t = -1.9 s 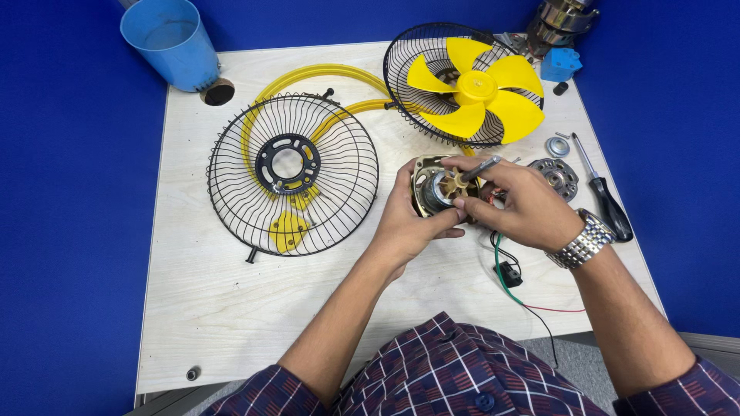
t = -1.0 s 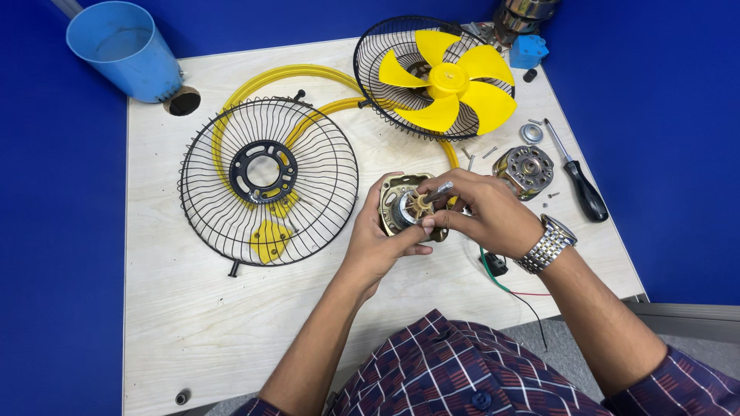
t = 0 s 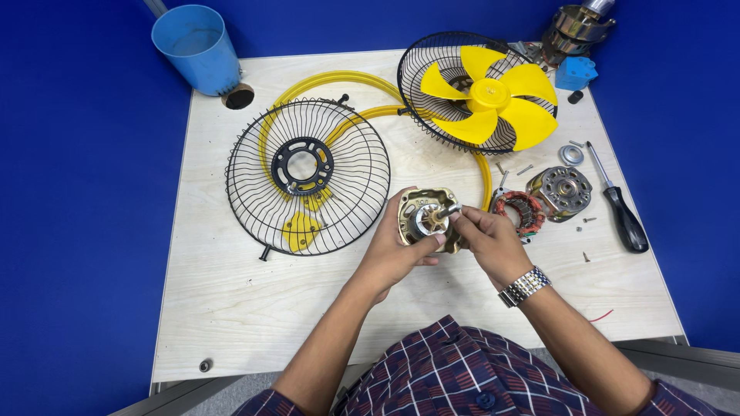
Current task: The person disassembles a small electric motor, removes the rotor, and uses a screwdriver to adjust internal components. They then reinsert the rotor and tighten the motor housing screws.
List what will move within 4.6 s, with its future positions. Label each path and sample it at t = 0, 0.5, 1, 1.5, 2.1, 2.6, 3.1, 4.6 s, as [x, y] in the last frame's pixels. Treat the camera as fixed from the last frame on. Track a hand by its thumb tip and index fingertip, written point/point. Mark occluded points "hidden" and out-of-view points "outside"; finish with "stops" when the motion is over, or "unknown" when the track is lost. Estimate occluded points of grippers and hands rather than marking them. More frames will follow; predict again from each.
brass motor housing half: [428, 220] [432, 219] [428, 222] [426, 224] [416, 221] [412, 226] [402, 238] [401, 216]
rotor with steel shaft: [430, 217] [435, 215] [428, 220] [426, 222] [417, 218] [420, 221] [436, 225] [434, 195]
copper-wound stator with wires: [517, 214] [517, 214] [511, 213] [508, 215] [509, 215] [470, 209] [416, 241] [415, 210]
left hand: [443, 241]/[418, 190] [423, 234]/[408, 192] [408, 225]/[403, 196] [403, 215]/[408, 196] [392, 211]/[401, 193] [396, 213]/[403, 196] [392, 227]/[406, 204] [388, 194]/[404, 176]
right hand: [454, 216]/[441, 215] [460, 209]/[449, 200] [511, 227]/[532, 202] [478, 235]/[534, 196] [476, 233]/[529, 192] [448, 244]/[496, 167] [412, 272]/[445, 193] [412, 240]/[439, 159]

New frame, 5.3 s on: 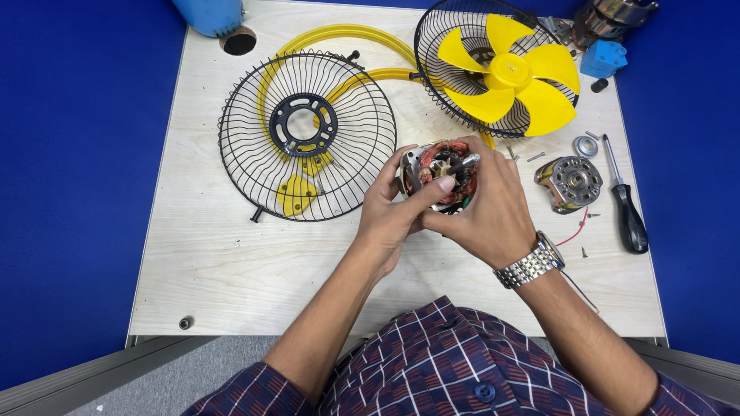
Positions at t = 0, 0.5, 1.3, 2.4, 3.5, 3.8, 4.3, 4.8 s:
brass motor housing half: [404, 179] [395, 201] [405, 191] hidden hidden [391, 179] [389, 185] [392, 173]
rotor with steel shaft: [449, 171] [431, 188] [442, 184] [433, 150] hidden hidden [445, 161] [442, 166]
copper-wound stator with wires: [441, 176] [427, 192] [437, 190] [428, 159] [405, 186] [399, 202] [397, 202] hidden
perforated metal motor cover: [570, 183] [570, 183] [570, 183] [570, 183] [458, 157] [436, 168] [437, 166] [430, 174]
left hand: [445, 184]/[423, 149] [423, 198]/[414, 170] [427, 189]/[418, 166] [417, 157]/[407, 138] [401, 177]/[402, 174] [395, 173]/[394, 173] [373, 161]/[405, 164] [421, 180]/[402, 168]
right hand: [428, 213]/[464, 138] [435, 220]/[435, 179] [471, 181]/[447, 181] [457, 199]/[462, 171] [453, 205]/[470, 119] [428, 218]/[442, 124] [430, 215]/[442, 123] [423, 224]/[433, 130]

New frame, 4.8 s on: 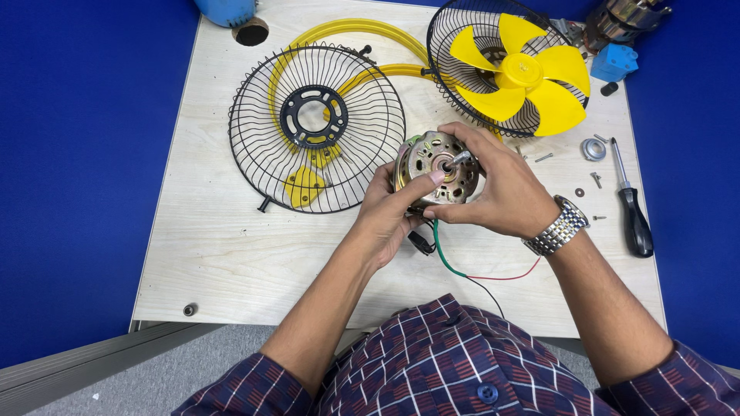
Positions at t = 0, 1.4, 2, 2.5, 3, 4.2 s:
brass motor housing half: [402, 168] [407, 157] [409, 156] [410, 163] [416, 153] hidden
rotor with steel shaft: [454, 162] [458, 157] [462, 160] [458, 170] [459, 165] [441, 152]
perforated metal motor cover: [442, 170] [445, 164] [448, 165] [447, 174] [450, 170] [444, 154]
left hand: [433, 176]/[412, 163] [434, 165]/[420, 154] [439, 166]/[422, 154] [439, 172]/[425, 165] [435, 150]/[432, 166] [441, 166]/[413, 138]
right hand: [433, 220]/[447, 125] [475, 164]/[453, 165] [476, 164]/[453, 162] [476, 168]/[456, 169] [477, 162]/[454, 162] [467, 156]/[459, 160]

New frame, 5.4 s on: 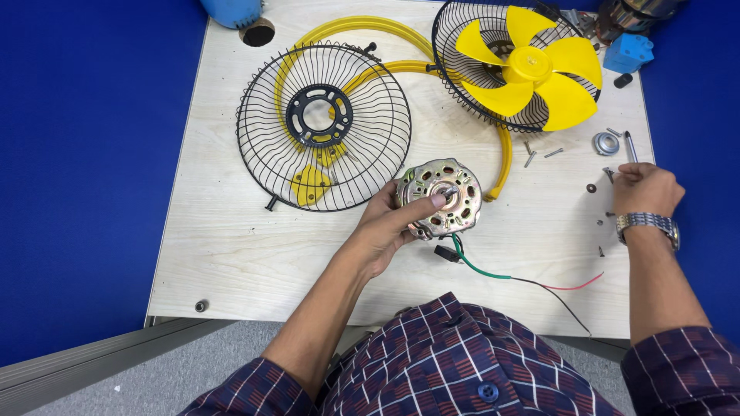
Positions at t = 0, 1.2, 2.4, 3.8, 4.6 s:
brass motor housing half: [404, 193] [425, 186] [430, 187] [451, 183] [435, 194]
rotor with steel shaft: [447, 194] [481, 200] [489, 238] [414, 212] [437, 218]
perforated metal motor cover: [443, 196] [466, 199] [473, 211] [426, 210] [433, 218]
motor housing screw: [609, 174] [495, 144] [491, 162] hidden hidden
left hand: [438, 203]/[424, 183] [470, 208]/[456, 159] [469, 242]/[473, 156] [419, 161]/[435, 172] [438, 207]/[441, 186]
right hand: [623, 177]/[623, 174] [505, 157]/[506, 143] [507, 173]/[490, 153] [458, 198]/[444, 175] [455, 213]/[449, 181]

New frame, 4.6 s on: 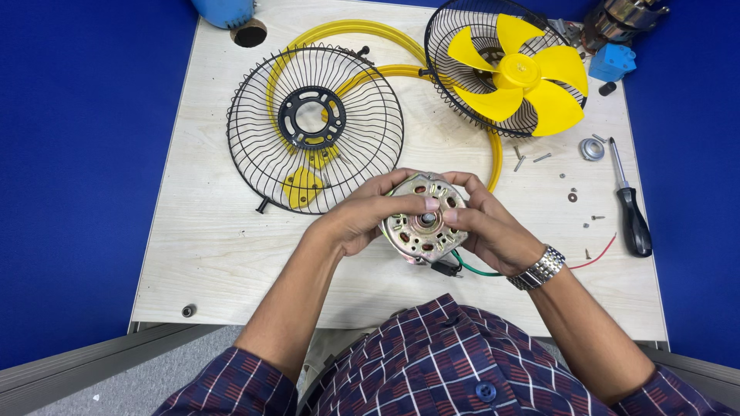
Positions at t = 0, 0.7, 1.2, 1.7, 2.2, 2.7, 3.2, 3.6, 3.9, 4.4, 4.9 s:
brass motor housing half: [425, 193] [412, 203] [422, 199] [424, 205] [421, 201] [418, 199] [411, 199] [399, 199] [399, 198] [388, 193] [385, 193]
rotor with steel shaft: [428, 217] [451, 227] [467, 245] [469, 258] [471, 241] [464, 232] [452, 224] [440, 216] [448, 219] [444, 220] [440, 218]
perforated metal motor cover: [424, 217] [445, 227] [456, 232] [457, 241] [453, 231] [452, 227] [442, 223] [432, 217] [434, 217] [426, 216] [424, 214]
black-handled screwdriver: [629, 202] [629, 202] [629, 202] [629, 202] [629, 202] [629, 202] [631, 196] [608, 180] [567, 153] [535, 179] [525, 179]
small metal nut: [562, 176] [563, 173] [474, 154] [454, 185] hidden hidden hidden hidden hidden hidden hidden
left hand: [429, 205]/[432, 185] [450, 215]/[438, 194] [468, 225]/[453, 182] [469, 240]/[447, 182] [464, 222]/[436, 193] [457, 215]/[441, 189] [446, 209]/[428, 190] [434, 201]/[417, 184] [438, 205]/[413, 184] [430, 204]/[403, 178] [429, 203]/[400, 177]
right hand: [445, 211]/[440, 181] [564, 172]/[568, 172] [491, 151]/[485, 145] [470, 182]/[464, 175] [469, 172]/[452, 163] [505, 163]/[492, 144] [623, 215]/[652, 196] unknown

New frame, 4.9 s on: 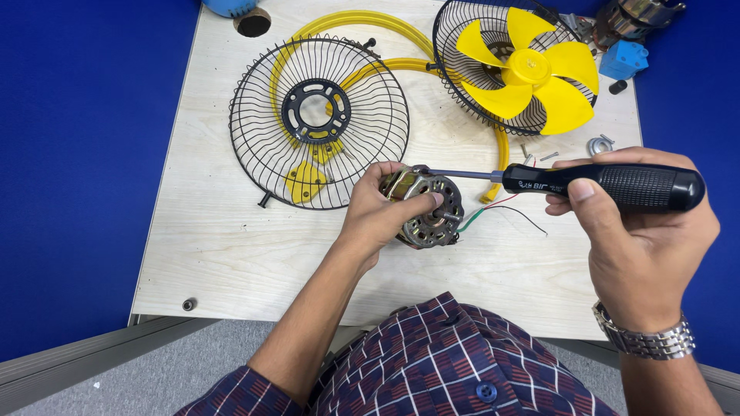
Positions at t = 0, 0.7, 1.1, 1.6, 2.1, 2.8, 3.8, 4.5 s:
brass motor housing half: [393, 188] [363, 191] [370, 190] [377, 190] [371, 189] [364, 180] stops
rotor with steel shaft: [447, 216] [417, 219] [421, 226] [422, 229] [418, 225] [415, 212] stops
copper-wound stator with wires: [402, 186] [372, 191] [376, 192] [384, 191] [378, 190] [371, 182] stops
perforated metal motor cover: [431, 211] [395, 214] [392, 203] [397, 206] [392, 203] [386, 192] stops
black-handled screwdriver: [546, 181] [491, 183] [485, 205] [486, 224] [477, 214] [472, 195] stops
black wire fan guard with ring hub: [316, 111] [316, 111] [316, 111] [314, 109] [310, 106] [302, 98] stops
left hand: [437, 201]/[408, 172] [405, 204]/[359, 179] [408, 209]/[369, 179] [410, 211]/[378, 177] [406, 209]/[372, 176] [402, 198]/[361, 170] stops
right hand: [583, 178]/[609, 156] [531, 182]/[549, 164] [531, 207]/[527, 211] [530, 239]/[526, 241] [529, 218]/[517, 218] [523, 191]/[509, 194] [520, 202]/[512, 193] [525, 197]/[515, 198]

